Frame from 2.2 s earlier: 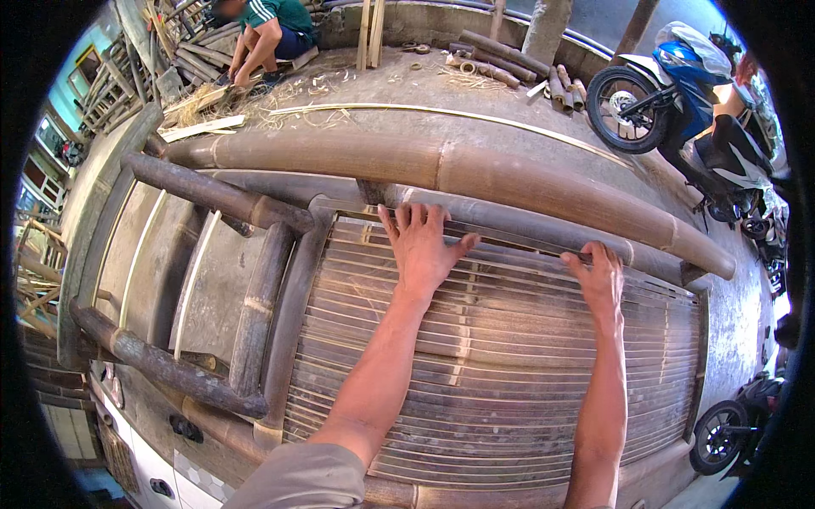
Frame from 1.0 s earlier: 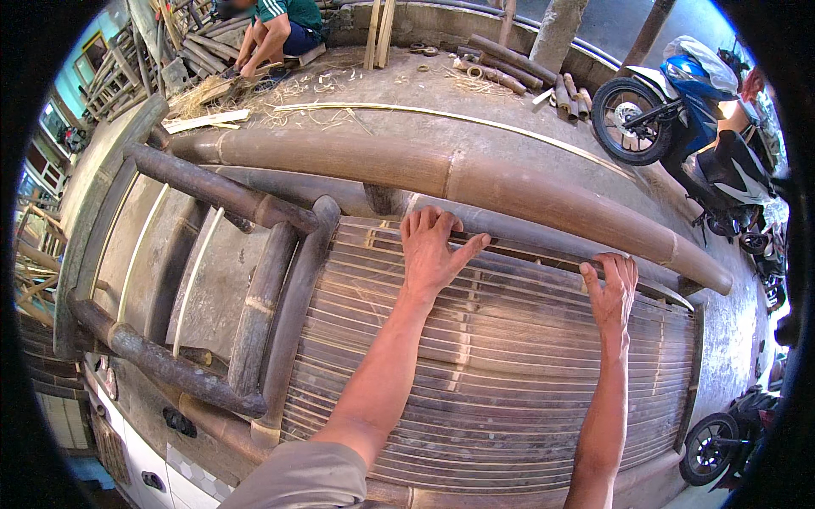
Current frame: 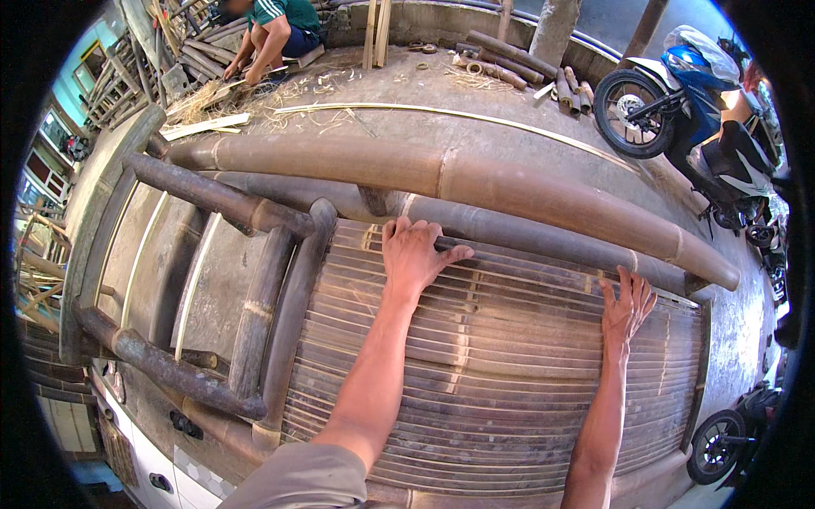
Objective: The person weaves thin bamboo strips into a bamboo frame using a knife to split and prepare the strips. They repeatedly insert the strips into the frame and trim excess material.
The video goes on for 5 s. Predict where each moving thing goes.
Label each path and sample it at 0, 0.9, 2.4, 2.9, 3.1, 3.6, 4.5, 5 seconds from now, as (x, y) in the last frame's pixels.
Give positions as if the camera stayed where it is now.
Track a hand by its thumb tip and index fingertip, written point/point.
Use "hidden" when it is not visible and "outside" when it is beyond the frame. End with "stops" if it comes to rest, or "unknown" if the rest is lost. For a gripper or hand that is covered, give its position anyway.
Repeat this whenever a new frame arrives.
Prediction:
long thin bamboo slat: (535, 258) (532, 259) (538, 257) (562, 263) (560, 262) (528, 260) (541, 261) (513, 246)
left hand: (471, 257)/(433, 238) (471, 253)/(438, 236) (479, 252)/(451, 237) (458, 248)/(440, 234) (459, 251)/(441, 238) (470, 259)/(456, 242) (500, 262)/(458, 243) (351, 195)/(360, 211)
right hand: (606, 285)/(624, 270) (610, 284)/(630, 271) (606, 280)/(625, 266) (599, 278)/(627, 270) (597, 280)/(623, 274) (597, 275)/(602, 281) (629, 283)/(638, 295) (617, 299)/(661, 276)

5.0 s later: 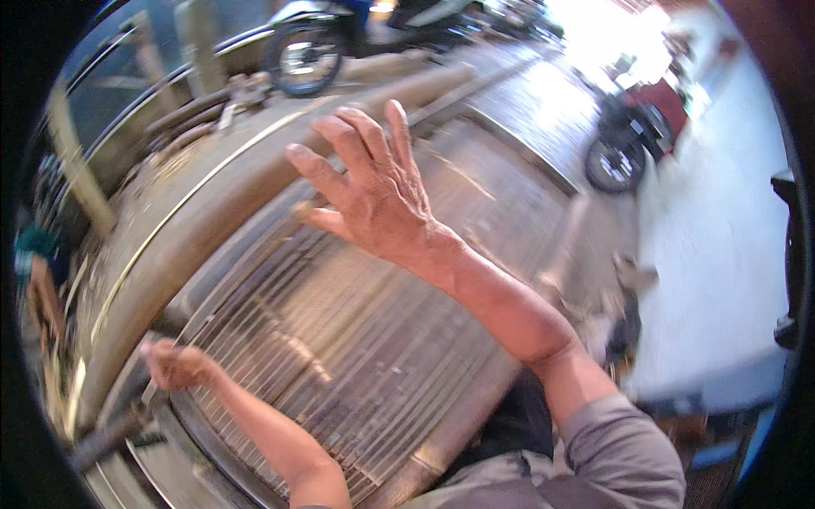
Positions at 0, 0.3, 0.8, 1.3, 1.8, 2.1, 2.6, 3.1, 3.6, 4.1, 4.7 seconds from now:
long thin bamboo slat: (261, 255) (169, 152) (489, 247) (464, 344) (446, 403) (433, 415) (407, 436) (425, 425) (444, 431) (437, 425) (430, 420)
large knife with wooden handle: hidden hidden (546, 386) (546, 386) (531, 382) (516, 374) (543, 384) (539, 376) (535, 364) (538, 366) (547, 344)
left hand: (148, 345)/(169, 347) (162, 268)/(177, 267) (529, 316)/(523, 324) (524, 378)/(514, 370) (498, 375)/(492, 370) (499, 372)/(485, 368) (476, 395)/(465, 405) (484, 377)/(472, 380) (486, 390)/(479, 389) (478, 389)/(473, 388) (476, 383)/(469, 382)
right hand: (323, 208)/(323, 160) (584, 319)/(592, 306) (517, 400)/(511, 386) (532, 381)/(535, 378) (521, 405)/(530, 406) (506, 400)/(497, 406) (530, 400)/(524, 402) (538, 406)/(542, 405) (531, 380)/(538, 376) (532, 381)/(539, 376) (540, 372)/(540, 370)

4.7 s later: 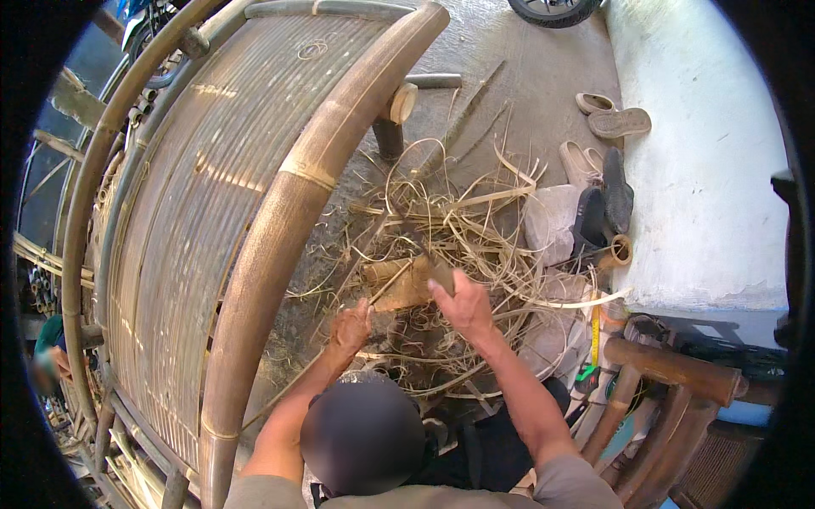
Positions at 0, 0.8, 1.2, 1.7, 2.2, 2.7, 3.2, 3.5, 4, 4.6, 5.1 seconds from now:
long thin bamboo slat: (312, 363) (312, 360) (312, 362) (314, 356) (314, 355) (316, 349) (342, 304) (381, 246) (535, 243) (81, 219) (133, 272)
large knife with wooden handle: (424, 249) (420, 262) (420, 262) (435, 242) (446, 257) (423, 269) (455, 285) (450, 282) (450, 282) (450, 282) hidden
left hand: (370, 309)/(363, 308) (372, 307)/(364, 308) (374, 305)/(367, 307) (375, 306)/(370, 302) (375, 306)/(368, 301) (375, 306)/(369, 303) (399, 263)/(394, 254) (449, 199)/(441, 153) (200, 375)/(178, 361) (200, 391)/(161, 378) (164, 388)/(151, 380)
right hand: (434, 290)/(448, 284) (433, 298)/(449, 295) (434, 300)/(450, 297) (439, 285)/(450, 287) (437, 291)/(448, 289) (431, 305)/(442, 321) (445, 319)/(467, 308) (354, 281)/(346, 286) (567, 206)/(533, 206) (71, 269)/(111, 207) (163, 283)/(149, 257)

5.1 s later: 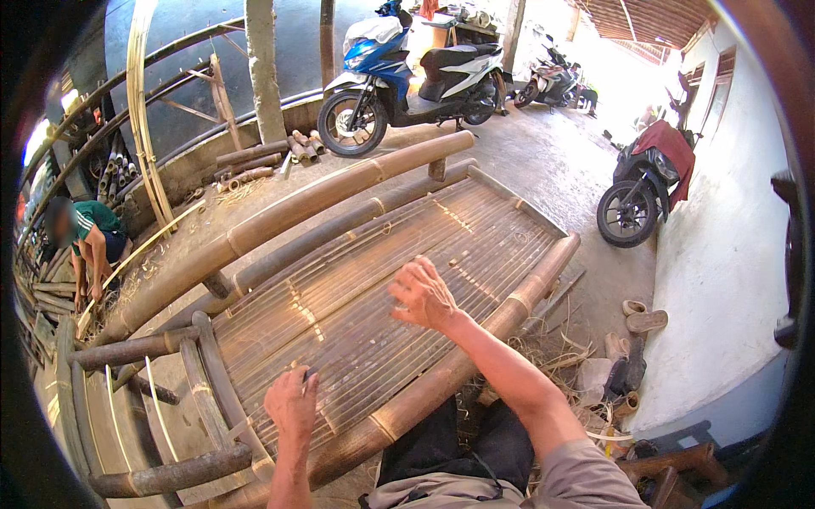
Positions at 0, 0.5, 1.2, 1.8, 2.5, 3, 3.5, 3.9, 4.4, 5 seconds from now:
long thin bamboo slat: (376, 286) (368, 276) (326, 255) (336, 252) (340, 254) (338, 255) (348, 250) (353, 248) (347, 254) (347, 254)
left hand: (315, 379)/(305, 365) (296, 348)/(287, 341) (281, 283)/(266, 270) (284, 274)/(269, 276) (289, 273)/(275, 276) (309, 275)/(288, 259) (325, 271)/(304, 258) (383, 233)/(367, 220) (385, 241)/(367, 225) (318, 281)/(299, 266)
right hand: (391, 311)/(393, 288) (412, 288)/(424, 272) (421, 287)/(428, 275) (424, 288)/(431, 273) (425, 287)/(433, 272) (425, 288)/(432, 274) (419, 291)/(428, 275) (415, 291)/(424, 277) (417, 292)/(424, 277) (405, 273)/(413, 256)

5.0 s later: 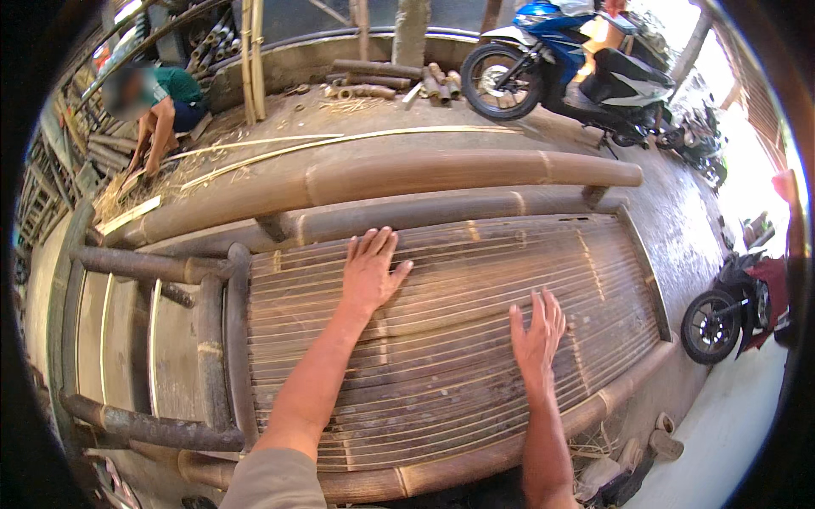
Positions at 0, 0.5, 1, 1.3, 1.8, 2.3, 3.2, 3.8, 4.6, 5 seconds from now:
long thin bamboo slat: (439, 228) (447, 248) (452, 260) (447, 262) (447, 261) (442, 259) (428, 243) (411, 225) (423, 228) (423, 228)
left hand: (408, 264)/(391, 234) (414, 269)/(398, 241) (414, 272)/(395, 237) (419, 283)/(394, 240) (404, 287)/(386, 253) (412, 277)/(394, 246) (416, 258)/(400, 233) (404, 235)/(393, 222) (319, 281)/(295, 248) (334, 310)/(309, 287)
right hand: (515, 308)/(533, 292) (470, 226)/(478, 225) (475, 229)/(482, 231) (473, 233)/(479, 229) (467, 245)/(477, 230) (475, 245)/(483, 231) (446, 242)/(448, 226) (410, 287)/(424, 257) (400, 281)/(419, 252) (404, 289)/(407, 273)

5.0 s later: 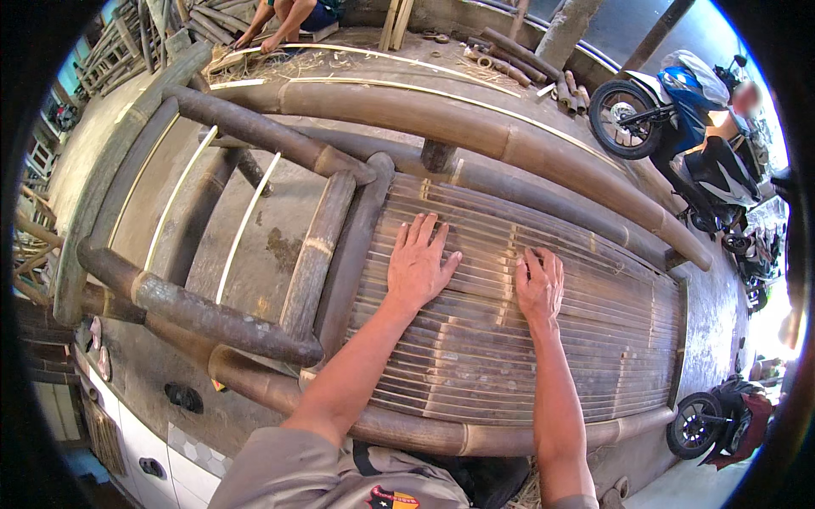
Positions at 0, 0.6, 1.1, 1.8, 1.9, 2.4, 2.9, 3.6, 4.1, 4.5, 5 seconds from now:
left hand: (458, 257)/(441, 226) (464, 244)/(445, 221) (462, 240)/(446, 211) (458, 242)/(444, 220) (457, 242)/(442, 219) (463, 243)/(444, 208) (464, 241)/(444, 203) (464, 240)/(442, 200) (459, 242)/(437, 204) (450, 240)/(436, 205) (442, 230)/(435, 206)
right hand: (523, 265)/(528, 252) (524, 252)/(533, 252) (523, 256)/(532, 241) (525, 248)/(533, 234) (523, 250)/(533, 232) (527, 237)/(532, 230) (517, 234)/(536, 233) (513, 238)/(534, 235) (524, 243)/(533, 240) (518, 245)/(529, 236) (519, 244)/(526, 236)

